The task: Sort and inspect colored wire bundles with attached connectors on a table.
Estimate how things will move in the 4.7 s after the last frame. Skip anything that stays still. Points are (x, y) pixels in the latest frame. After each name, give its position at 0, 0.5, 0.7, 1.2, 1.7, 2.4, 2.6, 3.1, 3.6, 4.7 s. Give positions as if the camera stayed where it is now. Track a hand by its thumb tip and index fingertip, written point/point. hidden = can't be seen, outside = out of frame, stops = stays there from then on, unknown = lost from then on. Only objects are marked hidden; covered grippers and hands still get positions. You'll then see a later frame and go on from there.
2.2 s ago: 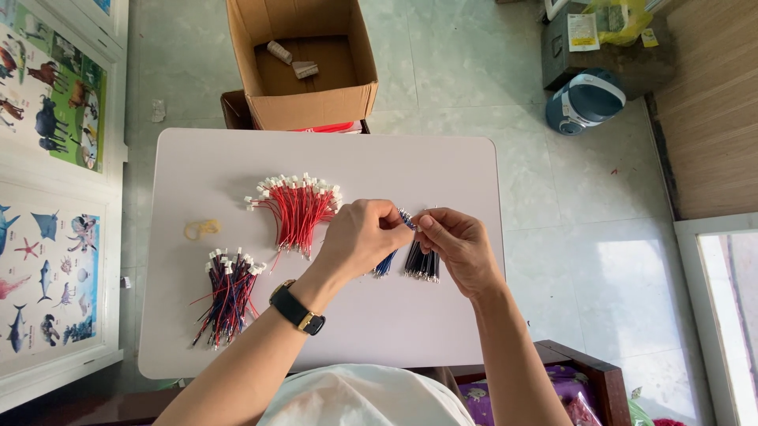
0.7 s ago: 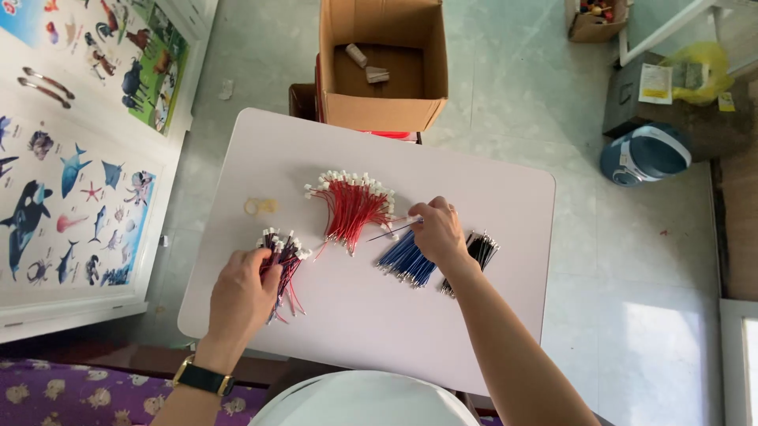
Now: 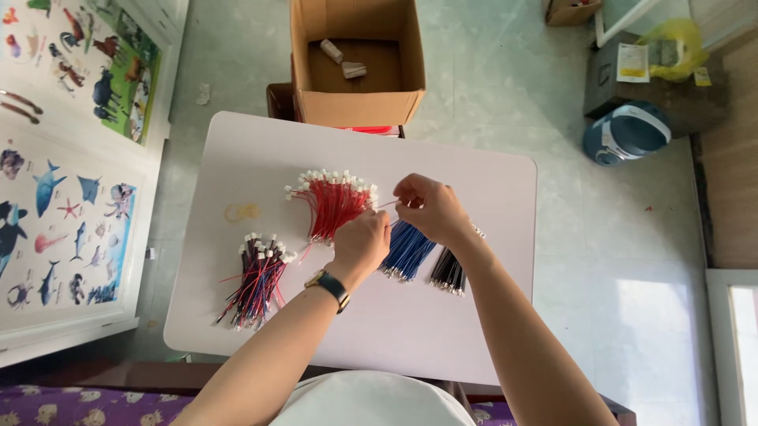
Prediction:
red wire with white connector: (386, 205) (499, 205) (520, 239) (505, 269) (475, 246) (468, 246) (470, 246) (472, 240) (475, 239) hidden
left hand: (386, 228)/(381, 231) (445, 243)/(447, 235) (456, 242)/(451, 241) (456, 243)/(447, 239) (465, 248)/(460, 248) (466, 251)/(460, 249) (472, 244)/(467, 246) (470, 245)/(462, 251) (470, 245)/(459, 252) (363, 245)/(356, 248)
right hand: (394, 209)/(401, 201) (540, 221)/(540, 210) (569, 253)/(565, 242) (533, 251)/(529, 255) (495, 234)/(489, 235) (486, 231)/(479, 232) (483, 228)/(476, 231) (487, 231)/(475, 230) (488, 234)/(476, 232) (430, 220)/(422, 216)

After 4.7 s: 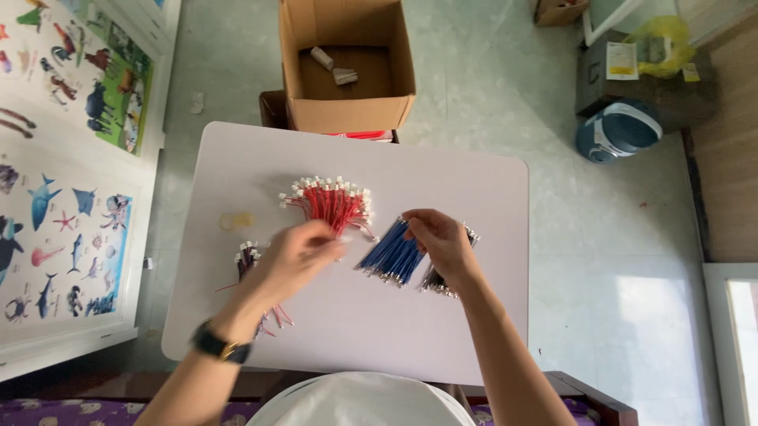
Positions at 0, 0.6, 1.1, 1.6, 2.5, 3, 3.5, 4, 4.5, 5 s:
red wire with white connector: hidden (357, 210) (471, 205) (514, 243) (464, 252) (459, 249) (457, 249) (457, 235) (454, 229) (453, 228)
left hand: (344, 250)/(339, 253) (353, 253)/(350, 260) (390, 229)/(385, 227) (443, 243)/(435, 243) (452, 249)/(451, 251) (459, 252)/(450, 253) (459, 244)/(456, 247) (454, 241)/(443, 249) (448, 239)/(436, 248) (448, 238)/(434, 249)
right hand: (412, 222)/(406, 218) (368, 218)/(372, 214) (506, 208)/(504, 193) (549, 242)/(545, 233) (478, 225)/(470, 230) (473, 227)/(467, 232) (469, 228)/(464, 231) (472, 230)/(468, 226) (472, 223)/(466, 219) (471, 226)/(464, 221)

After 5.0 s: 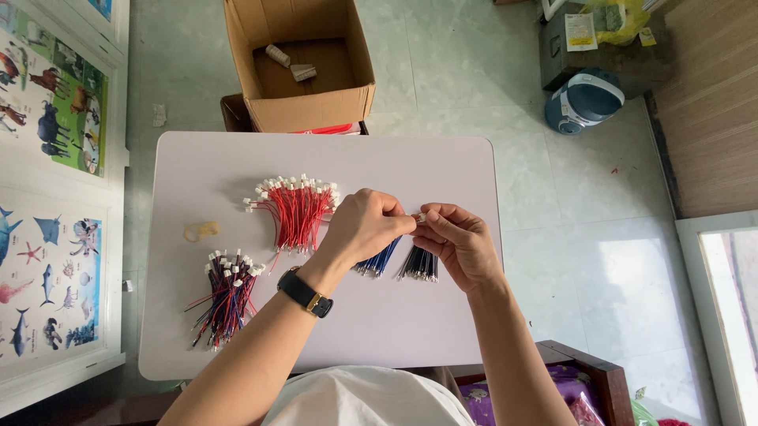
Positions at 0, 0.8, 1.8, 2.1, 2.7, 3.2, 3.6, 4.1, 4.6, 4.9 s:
red wire with white connector: (416, 218) (405, 218) (219, 297) (216, 291) hidden hidden hidden hidden hidden hidden
red wire with white connector: hidden hidden hidden hidden (321, 218) (317, 218) (368, 179) (476, 218) (453, 266) (445, 289)
left hand: (409, 228)/(397, 240) (403, 224)/(396, 237) (218, 297)/(207, 300) (230, 286)/(220, 288) (311, 234)/(313, 224) (308, 234)/(313, 223) (313, 232)/(317, 228) (371, 228)/(362, 224) (362, 227)/(355, 228) (369, 227)/(362, 228)
right hand: (434, 213)/(428, 209) (419, 214)/(417, 210) (335, 224)/(337, 216) (326, 233)/(331, 224) (338, 224)/(336, 225) (335, 228)/(336, 225) (388, 192)/(392, 180) (512, 229)/(511, 221) (467, 242)/(469, 252) (445, 256)/(444, 254)

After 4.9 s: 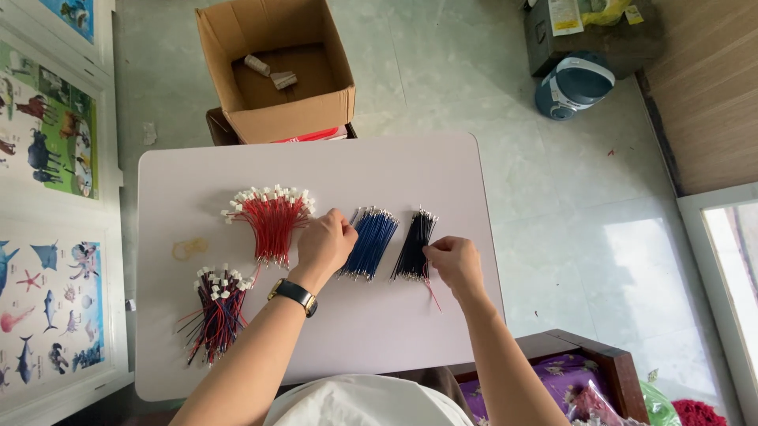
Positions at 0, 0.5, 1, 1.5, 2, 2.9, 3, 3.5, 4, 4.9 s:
red wire with white connector: (431, 288) (423, 288) (419, 285) (403, 262) (392, 255) (388, 253) (387, 253) (386, 241) (387, 229) (376, 229)
blue wire with metal terminals: (352, 220) (341, 245) (345, 243) (339, 247) hidden hidden hidden hidden hidden hidden
left hand: (349, 232)/(343, 233) (400, 241)/(400, 243) (416, 247)/(415, 250) (406, 238)/(405, 247) (392, 242)/(398, 249) (393, 235)/(395, 241) (392, 236)/(394, 243) (383, 236)/(382, 247) (382, 239)/(376, 246) (375, 234)/(365, 243)
right hand: (428, 254)/(428, 253) (430, 256)/(429, 253) (426, 256)/(426, 257) (415, 237)/(413, 235) (416, 220)/(412, 223) (408, 218)/(404, 223) (406, 218)/(403, 225) (401, 218)/(397, 224) (400, 221)/(389, 220) (387, 223)/(378, 220)

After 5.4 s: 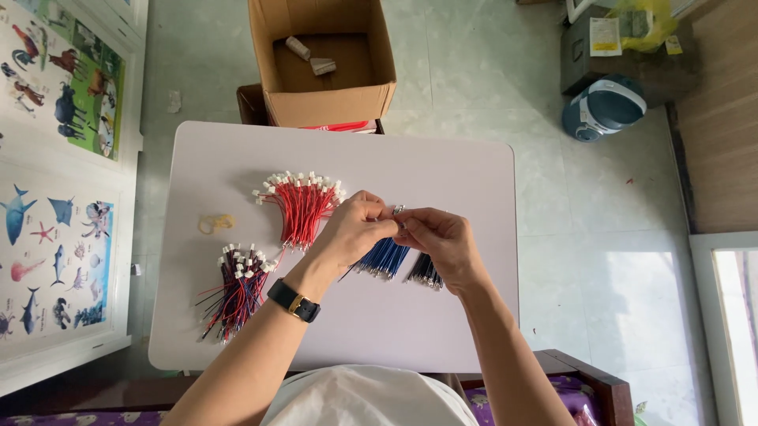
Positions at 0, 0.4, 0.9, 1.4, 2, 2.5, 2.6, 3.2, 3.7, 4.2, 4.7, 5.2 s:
red wire with white connector: (394, 221) (336, 253) (216, 302) hidden hidden hidden hidden hidden hidden hidden hidden hidden
red wire with white connector: hidden hidden (310, 206) (368, 178) (490, 267) (455, 247) (448, 242) (436, 246) (428, 246) (424, 243) (427, 235) (426, 232)
left hand: (403, 228)/(389, 240) (334, 268)/(327, 278) (222, 299)/(201, 306) (376, 226)/(372, 222) (435, 245)/(427, 248) (439, 241)/(431, 243) (445, 245)/(436, 251) (434, 244)/(433, 247) (431, 241)/(430, 245) (427, 239)/(422, 245) (426, 242)/(418, 246) (428, 239)/(409, 251)
right hand: (411, 222)/(401, 216) (358, 242)/(351, 238) (321, 199)/(323, 195) (402, 173)/(404, 167) (532, 258)/(527, 256) (470, 235)/(467, 235) (461, 232)/(456, 231) (453, 227)/(447, 231) (447, 228)/(441, 230) (442, 226)/(436, 228) (446, 229)/(436, 223) (440, 232)/(431, 225)

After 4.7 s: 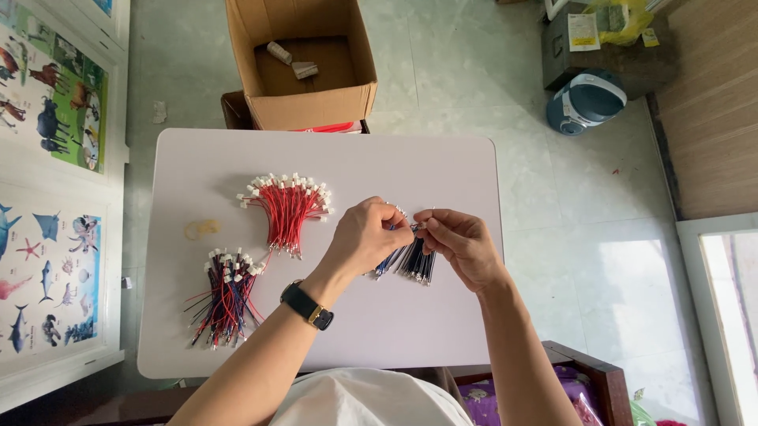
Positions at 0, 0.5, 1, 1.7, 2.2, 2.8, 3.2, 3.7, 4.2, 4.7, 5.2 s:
red wire with white connector: (412, 228) (411, 226) (355, 237) hidden hidden hidden hidden hidden hidden hidden hidden
red wire with white connector: hidden hidden hidden (310, 213) (393, 197) (468, 261) (452, 267) (442, 272) (433, 255) (404, 269) (397, 268)
left hand: (411, 235)/(404, 240) (412, 233)/(394, 245) (365, 248)/(352, 262) (313, 266)/(315, 266) (361, 229)/(353, 226) (413, 239)/(409, 238) (415, 238)/(407, 238) (413, 238)/(405, 236) (420, 247)/(412, 247) (416, 243)/(413, 246) (418, 241)/(416, 240)
right hand: (431, 221)/(421, 217) (425, 226)/(416, 219) (375, 240)/(364, 234) (330, 204)/(331, 201) (412, 174)/(412, 173) (500, 229)/(494, 232) (476, 230)/(473, 238) (458, 235)/(457, 246) (447, 228)/(445, 229) (431, 227)/(425, 232) (424, 225)/(418, 231)

